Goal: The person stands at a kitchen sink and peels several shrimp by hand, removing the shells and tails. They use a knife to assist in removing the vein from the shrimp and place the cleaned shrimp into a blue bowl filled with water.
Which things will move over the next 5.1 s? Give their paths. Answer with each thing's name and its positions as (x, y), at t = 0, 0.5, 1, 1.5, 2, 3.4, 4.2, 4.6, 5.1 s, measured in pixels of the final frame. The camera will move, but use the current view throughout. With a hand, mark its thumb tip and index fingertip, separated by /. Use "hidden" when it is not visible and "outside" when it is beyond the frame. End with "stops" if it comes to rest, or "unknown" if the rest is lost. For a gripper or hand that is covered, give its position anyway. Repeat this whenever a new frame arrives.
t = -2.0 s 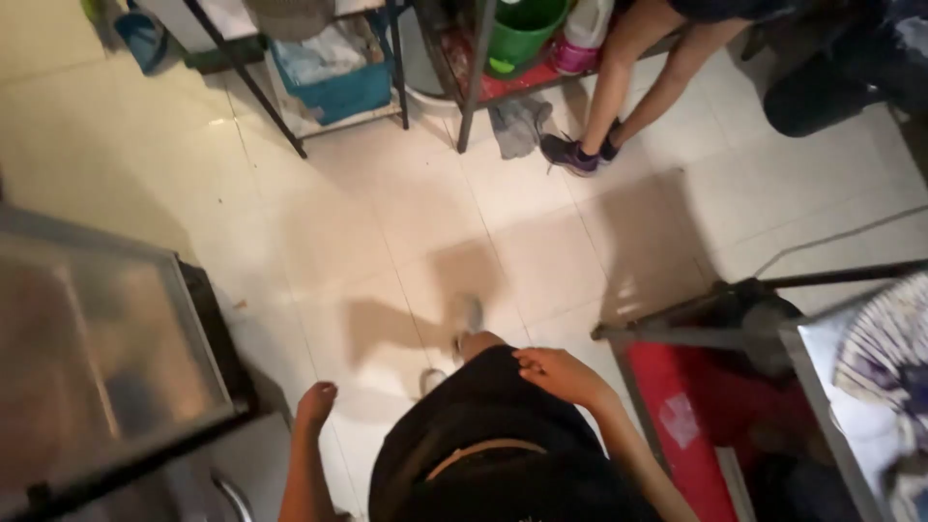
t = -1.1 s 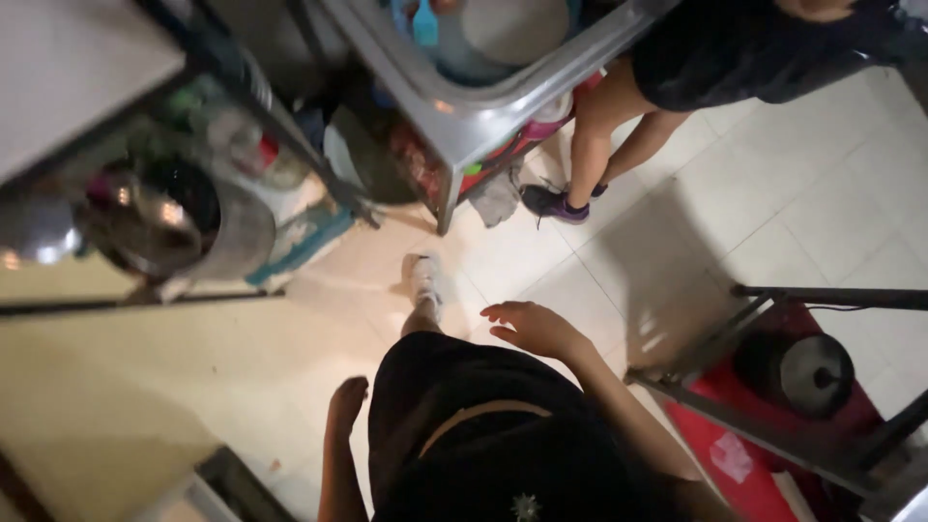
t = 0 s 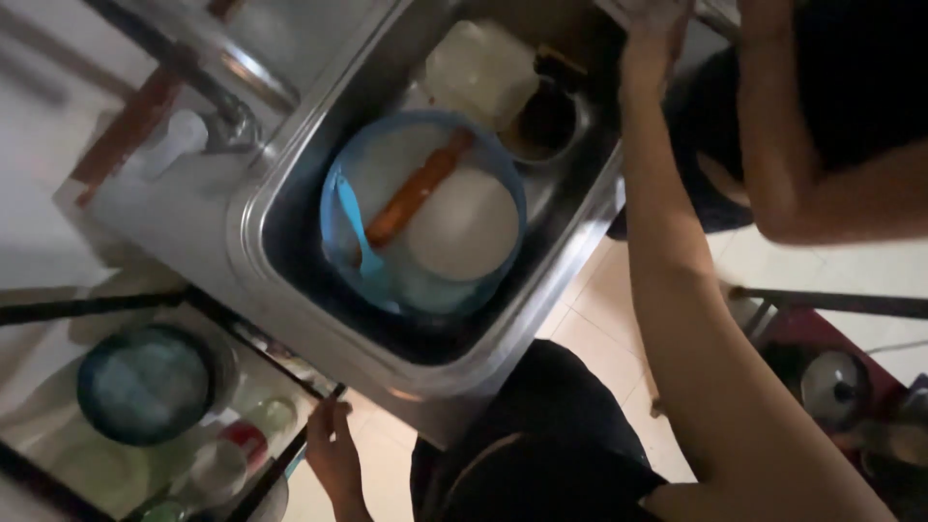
translucent plastic cup: hidden hidden (528, 51) (387, 275) (359, 277) (169, 228) (175, 220) stops
pink shrimp: hidden hidden hidden hidden hidden hidden (254, 260) (314, 270) (337, 283)
left hand: (337, 407)/(334, 397) (336, 396)/(327, 385) (326, 355)/(319, 344) (443, 299)/(318, 266) (397, 296)/(313, 272) (251, 265)/(114, 251) (240, 258)/(213, 250) (281, 275)/(273, 272) (326, 279)/(322, 273)
right hand: (635, 42)/(639, 17) outside (540, 92)/(562, 51) (426, 309)/(433, 294) (360, 309)/(363, 291) (195, 261)/(177, 248) (270, 251)/(253, 247) (326, 264)/(328, 258) (337, 283)/(338, 278)

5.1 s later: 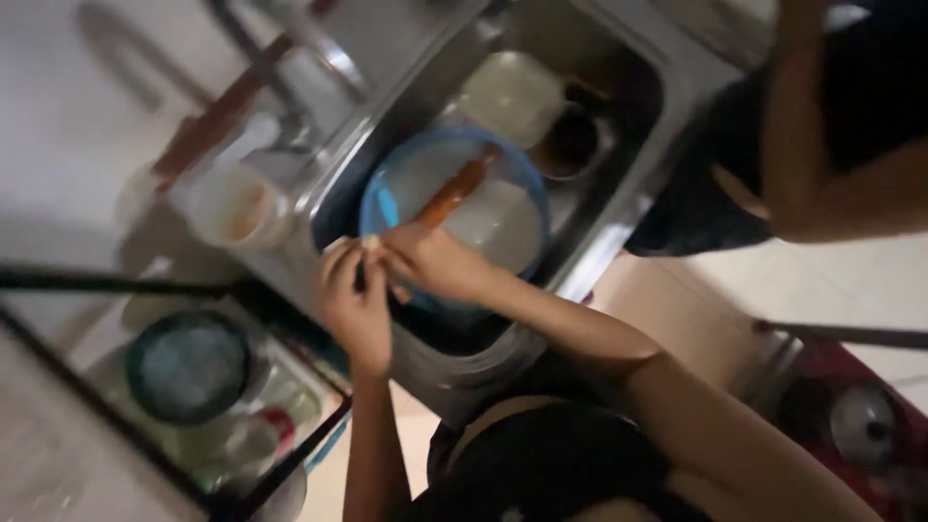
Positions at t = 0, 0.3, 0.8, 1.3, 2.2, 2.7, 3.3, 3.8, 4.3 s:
pink shrimp: (380, 258) (393, 259) (392, 263) (398, 260) (399, 263) (399, 261) (387, 241) (387, 227) (386, 240)
left hand: (371, 254)/(368, 248) (378, 247)/(378, 245) (374, 247)/(377, 246) (374, 247)/(371, 235) (368, 241)/(367, 236) (363, 241)/(359, 232) (385, 234)/(368, 223) (389, 235)/(376, 229) (377, 236)/(383, 242)
right hand: (381, 256)/(382, 253) (390, 256)/(395, 252) (384, 254)/(405, 259) (396, 247)/(416, 254) (404, 238)/(416, 255) (400, 238)/(412, 249) (396, 231)/(398, 236) (396, 219)/(400, 220) (381, 224)/(392, 236)

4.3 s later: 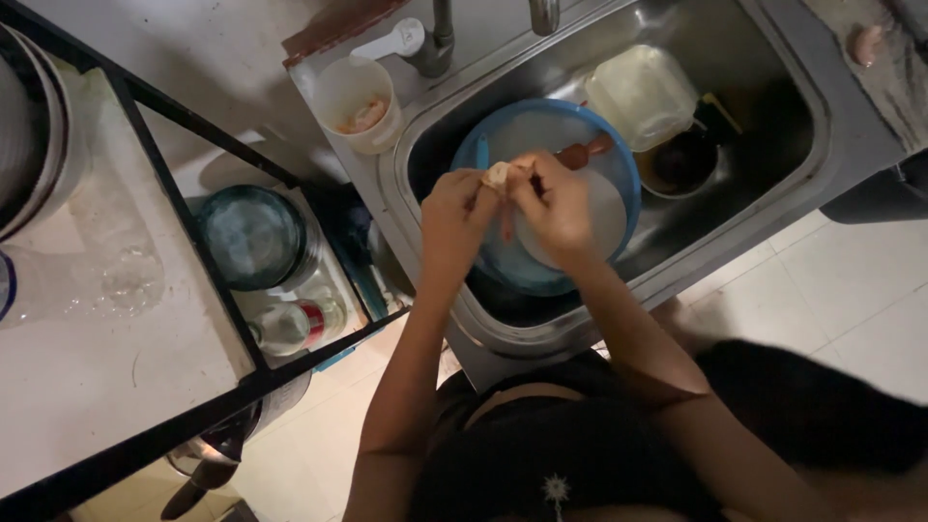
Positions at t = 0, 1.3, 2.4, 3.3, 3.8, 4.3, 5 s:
pink shrimp: (502, 186) (570, 185) (581, 184) (602, 188) (589, 186) (572, 170) (578, 175)
left hand: (495, 178)/(495, 187) (557, 174)/(553, 162) (574, 202)/(566, 186) (588, 189)/(594, 187) (593, 175)/(583, 171) (559, 176)/(567, 172) (572, 175)/(557, 164)
right hand: (508, 168)/(509, 184) (577, 174)/(564, 176) (566, 188)/(569, 183) (590, 184)/(590, 180) (600, 177)/(598, 168) (595, 183)/(598, 165) (593, 185)/(597, 168)

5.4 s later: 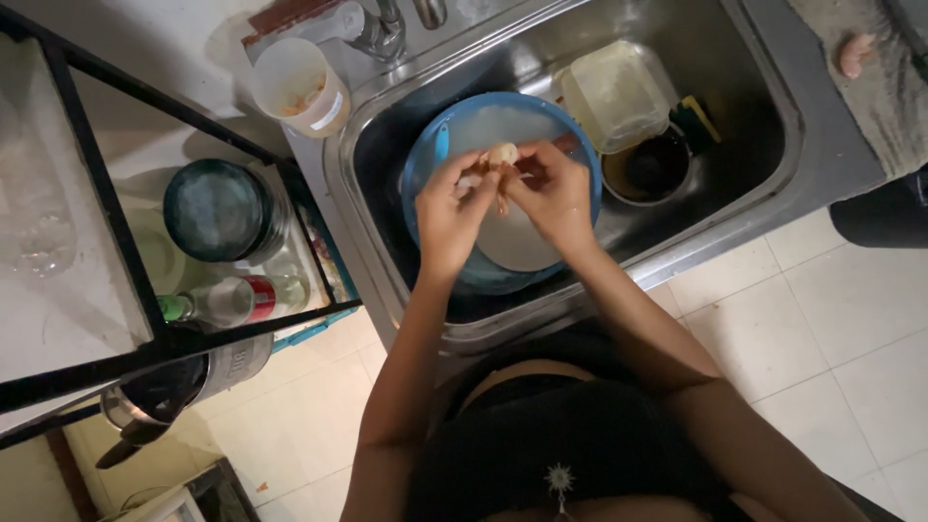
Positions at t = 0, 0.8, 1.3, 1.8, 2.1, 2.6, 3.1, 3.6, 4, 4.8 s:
pink shrimp: (502, 164) (504, 158) (501, 163) (498, 164) (488, 173) (476, 181) (461, 167) (479, 175) stops
left hand: (497, 169)/(485, 150) (496, 175)/(499, 166) (493, 180)/(493, 174) (495, 181)/(493, 173) (483, 180)/(486, 184) (479, 187)/(482, 201) (467, 177)/(462, 171) (481, 178)/(468, 169) (476, 183)/(468, 175) (480, 178)/(467, 164)
right hand: (503, 172)/(509, 158) (505, 166)/(511, 149) (498, 170)/(512, 160) (494, 166)/(508, 159) (499, 168)/(499, 160) (499, 171)/(490, 154) (479, 186)/(479, 168) (477, 190)/(486, 167) (476, 192)/(479, 172) (492, 179)/(492, 168)

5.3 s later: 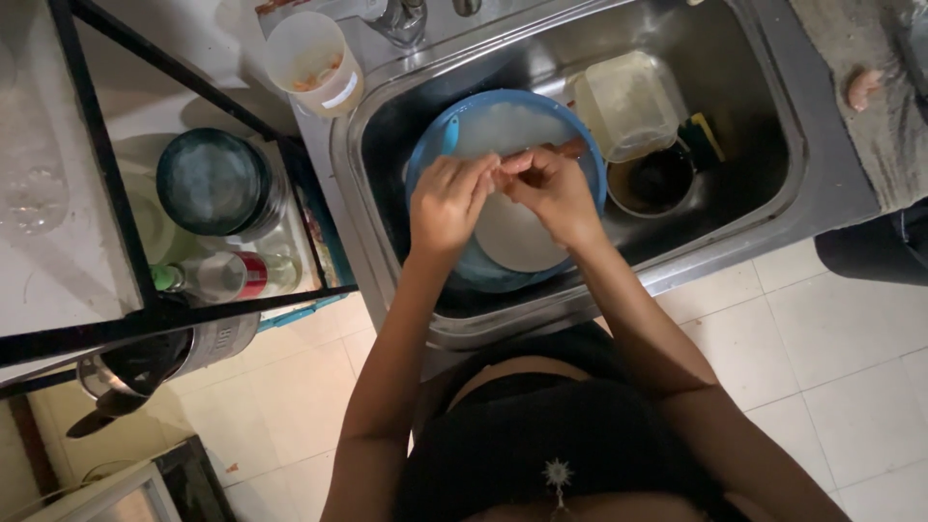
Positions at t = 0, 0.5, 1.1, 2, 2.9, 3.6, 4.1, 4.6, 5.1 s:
pink shrimp: (496, 175) (489, 180) (488, 178) (491, 170) (486, 177) (480, 177) (481, 176) (484, 176) (515, 184)
left hand: (494, 172)/(495, 157) (499, 183)/(484, 161) (493, 177)/(485, 174) (490, 184)/(495, 176) (496, 179)/(486, 171) (469, 167)/(463, 163) (490, 187)/(472, 160) (489, 189)/(475, 175) (535, 192)/(525, 183)
right hand: (501, 180)/(500, 168) (505, 171)/(507, 162) (502, 177)/(501, 158) (498, 185)/(499, 168) (491, 184)/(490, 166) (480, 187)/(477, 178) (487, 185)/(484, 178) (494, 182)/(487, 174) (585, 150)/(565, 142)

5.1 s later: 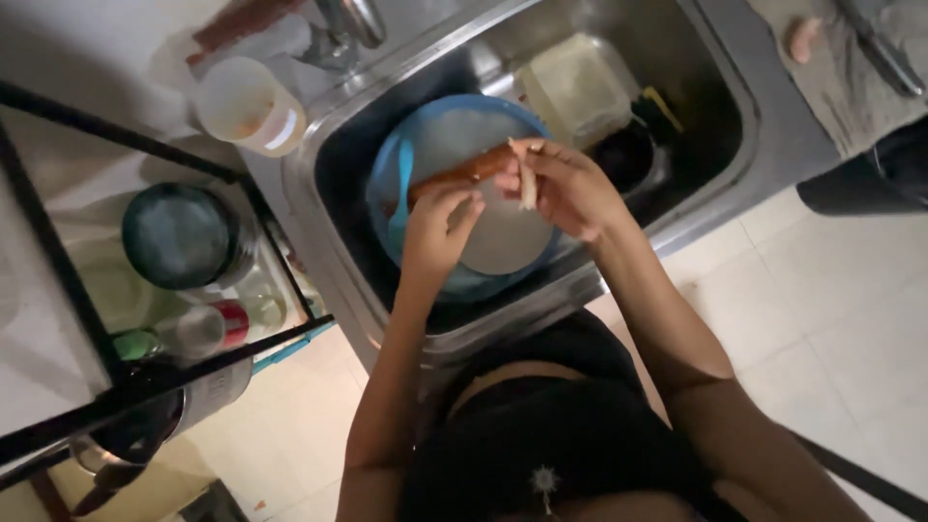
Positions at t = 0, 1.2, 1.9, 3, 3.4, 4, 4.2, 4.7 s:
pink shrimp: (467, 196) (549, 131) (462, 218) (520, 191) (507, 129) (498, 134) (497, 138) (494, 149)
metal kitchen knife: (879, 52) (879, 52) (895, 35) (803, 114) (637, 207) (583, 217) stops
left hand: (487, 201)/(478, 193) (537, 141)/(553, 126) (469, 224)/(469, 226) (510, 203)/(509, 188) (511, 143)/(507, 120) (501, 145)/(507, 129) (508, 151)/(508, 137) (512, 165)/(506, 151)
right hand: (525, 154)/(503, 150) (886, 76)/(896, 47) (875, 93)/(845, 90) (747, 164)/(747, 161) (629, 256)/(625, 226) (593, 268)/(592, 235) stops

